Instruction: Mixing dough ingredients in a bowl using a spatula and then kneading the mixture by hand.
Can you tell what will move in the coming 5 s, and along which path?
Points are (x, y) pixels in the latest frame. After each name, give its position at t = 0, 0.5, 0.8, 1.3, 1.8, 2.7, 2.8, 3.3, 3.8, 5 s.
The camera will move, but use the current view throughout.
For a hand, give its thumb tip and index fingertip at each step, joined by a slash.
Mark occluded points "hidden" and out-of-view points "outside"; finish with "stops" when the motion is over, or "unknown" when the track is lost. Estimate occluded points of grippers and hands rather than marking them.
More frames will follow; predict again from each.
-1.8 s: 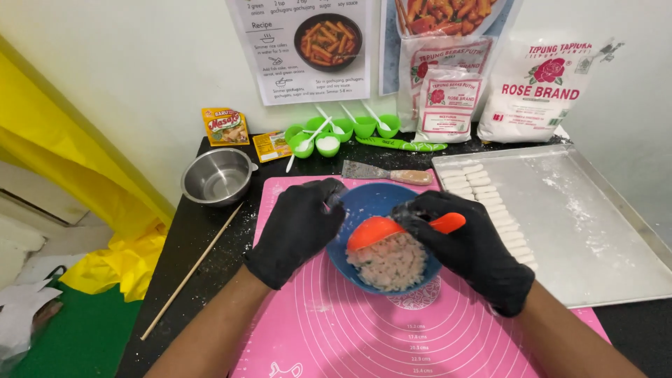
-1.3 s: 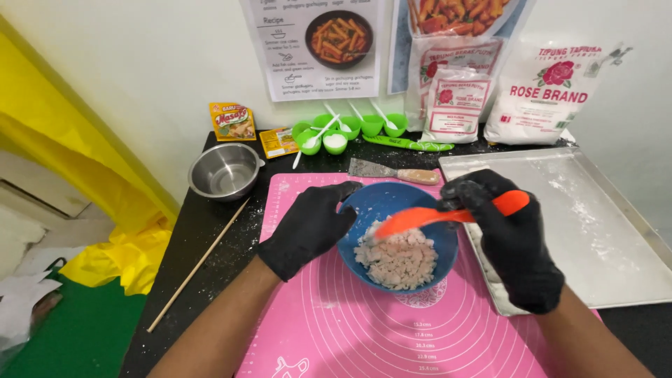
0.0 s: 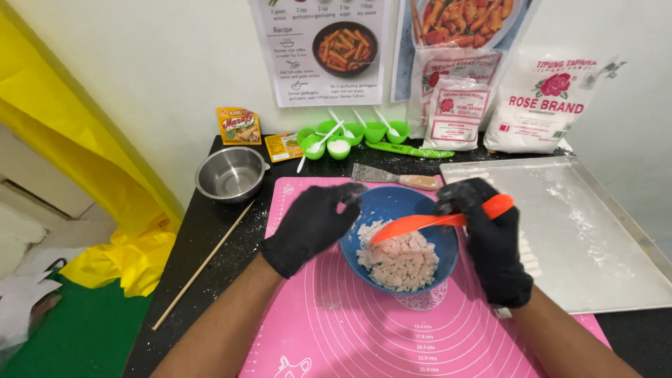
orange plastic spatula: (441, 219) (433, 224) (435, 207) (433, 216) (462, 202) (458, 200) (458, 198) (463, 194) (445, 196) (459, 198)
stainless steel bowl: (230, 174) (230, 173) (233, 171) (265, 170) (329, 181) (377, 184) (378, 182) (380, 183) (384, 187) (381, 180)
left hand: (359, 205)/(364, 191) (212, 160)/(199, 164) (209, 164)/(203, 166) (238, 150)/(230, 149) (305, 157)/(298, 153) (353, 154)/(350, 142) (354, 154)/(354, 140) (345, 158)/(347, 162) (352, 161)/(353, 160) (361, 151)/(361, 149)
right hand: (459, 189)/(445, 197) (435, 203)/(427, 200) (423, 213)/(429, 195) (427, 215)/(427, 197) (455, 193)/(457, 178) (459, 193)/(470, 182) (456, 191)/(467, 177) (470, 177)/(481, 187) (433, 202)/(455, 170) (448, 193)/(468, 173)

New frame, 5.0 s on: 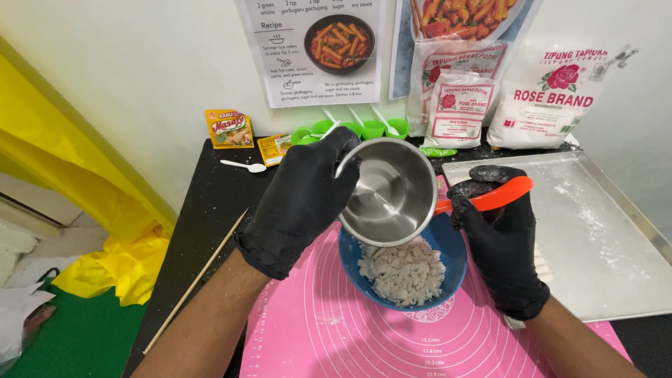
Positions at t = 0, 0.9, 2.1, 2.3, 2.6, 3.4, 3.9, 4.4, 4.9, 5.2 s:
orange plastic spatula: (467, 204) (463, 205) (459, 207) (459, 208) (460, 207) (448, 209) (448, 210) (447, 210) stops
stainless steel bowl: (385, 192) (384, 188) (385, 185) (385, 186) (386, 186) (339, 173) (265, 181) (227, 178) stops
left hand: (361, 158)/(361, 155) (357, 155)/(359, 151) (359, 154)/(359, 145) (358, 153)/(359, 145) (358, 154)/(360, 147) (313, 139)/(315, 132) (253, 156)/(254, 145) (214, 160)/(208, 147) (206, 167)/(203, 163) (288, 139)/(281, 133)
right hand: (455, 198)/(475, 177) (455, 199)/(472, 176) (451, 203)/(464, 175) (450, 203)/(464, 176) (447, 202)/(459, 179) (448, 204)/(459, 181) (446, 205)/(456, 180) (445, 205)/(454, 180) (441, 209)/(451, 181) (450, 201)/(452, 184)

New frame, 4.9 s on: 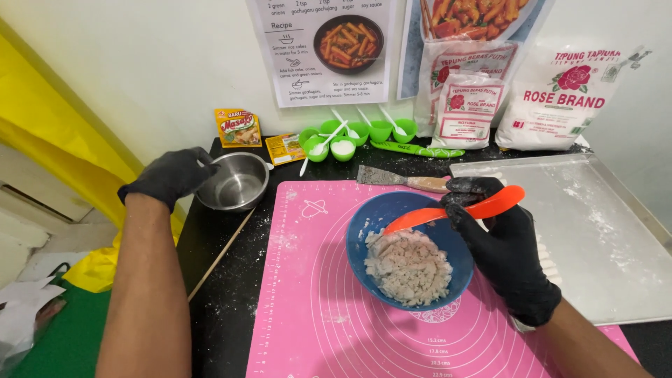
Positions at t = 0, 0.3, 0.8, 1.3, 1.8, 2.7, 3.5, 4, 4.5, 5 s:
blue mixing bowl: (410, 251) (410, 251) (410, 251) (412, 250) (409, 256) (415, 254) (410, 256) (411, 260) (412, 267) (412, 267)
orange plastic spatula: (454, 212) (451, 215) (428, 235) (424, 224) (470, 241) (441, 241) (445, 238) (433, 235) (475, 256) (439, 253)
left hand: (215, 166)/(211, 162) (296, 139)/(289, 133) (368, 230)/(368, 188) (362, 224)/(378, 203) (355, 227)/(374, 204) (365, 236)/(381, 212) (360, 248)/(372, 225) (365, 263)/(373, 205) (355, 239)/(378, 210) (365, 256)/(381, 207)
right hand: (449, 211)/(459, 183) (458, 203)/(460, 187) (412, 239)/(404, 227) (410, 230)/(397, 216) (446, 256)/(432, 237) (423, 250)/(407, 238) (420, 257)/(416, 225) (411, 238)/(397, 227) (453, 265)/(427, 265) (424, 263)/(405, 251)

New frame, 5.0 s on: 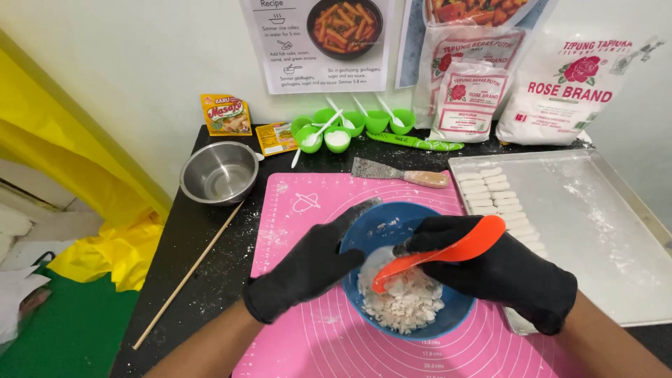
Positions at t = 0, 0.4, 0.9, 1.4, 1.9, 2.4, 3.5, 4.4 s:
orange plastic spatula: (436, 255) (446, 226) (448, 258) (462, 282) (455, 238) (473, 266) (454, 266) (462, 243)
left hand: (358, 256)/(376, 203) (359, 241)/(364, 213) (350, 239)/(371, 208) (353, 236)/(375, 209) (366, 234)/(380, 212) (350, 243)/(370, 203) (358, 241)/(377, 217) (357, 243)/(379, 213)
right hand: (420, 266)/(400, 251) (427, 246)/(424, 224) (426, 269)/(400, 254) (428, 287)/(416, 289) (426, 241)/(403, 221) (437, 275)/(420, 252) (422, 267)/(390, 265) (433, 255)/(420, 231)

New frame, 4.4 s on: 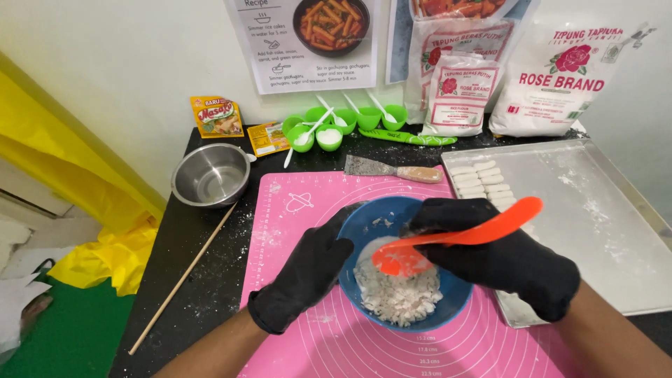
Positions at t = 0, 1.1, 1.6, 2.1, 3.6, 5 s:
blue mixing bowl: (405, 264) (407, 264) (414, 276) (406, 269) stops
orange plastic spatula: (454, 238) (420, 260) (461, 259) (460, 274) (427, 260) (475, 235)
right hand: (425, 252)/(411, 228) (373, 253)/(355, 243) (432, 264)/(405, 265) (448, 293)/(402, 274) (428, 260)/(412, 226) (441, 244)/(425, 211)

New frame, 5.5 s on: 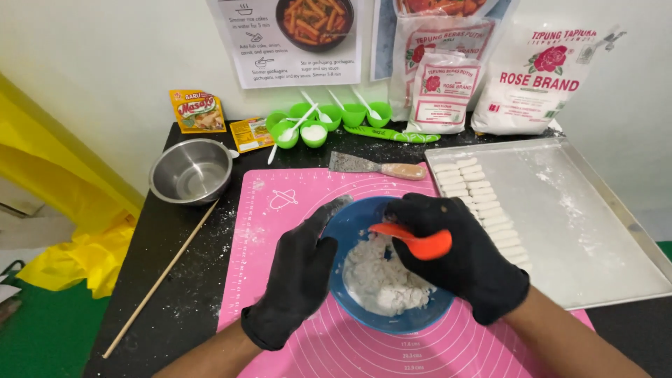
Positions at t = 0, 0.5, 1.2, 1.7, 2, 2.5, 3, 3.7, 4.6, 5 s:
blue mixing bowl: (390, 265) (381, 252) (386, 253) stops
orange plastic spatula: (410, 238) (465, 269) (437, 233) (422, 227) (426, 303) (437, 231) (441, 225) (450, 237) (463, 231) (457, 230)
left hand: (329, 241)/(344, 201) (319, 241)/(338, 194) (326, 245)/(338, 199) (326, 244)/(346, 205) (331, 236)/(340, 200) (361, 262)/(366, 242) (370, 293)/(388, 243) (372, 298)/(397, 252) (370, 297)/(382, 258) (367, 290)/(376, 257)
right hand: (396, 241)/(387, 210) (429, 277)/(401, 244) (427, 232)/(404, 207) (401, 222)/(382, 223) (393, 281)/(365, 259) (398, 235)/(396, 215) (404, 232)/(390, 224) (407, 239)/(399, 228) (417, 233)/(416, 225) (416, 230)/(408, 225)

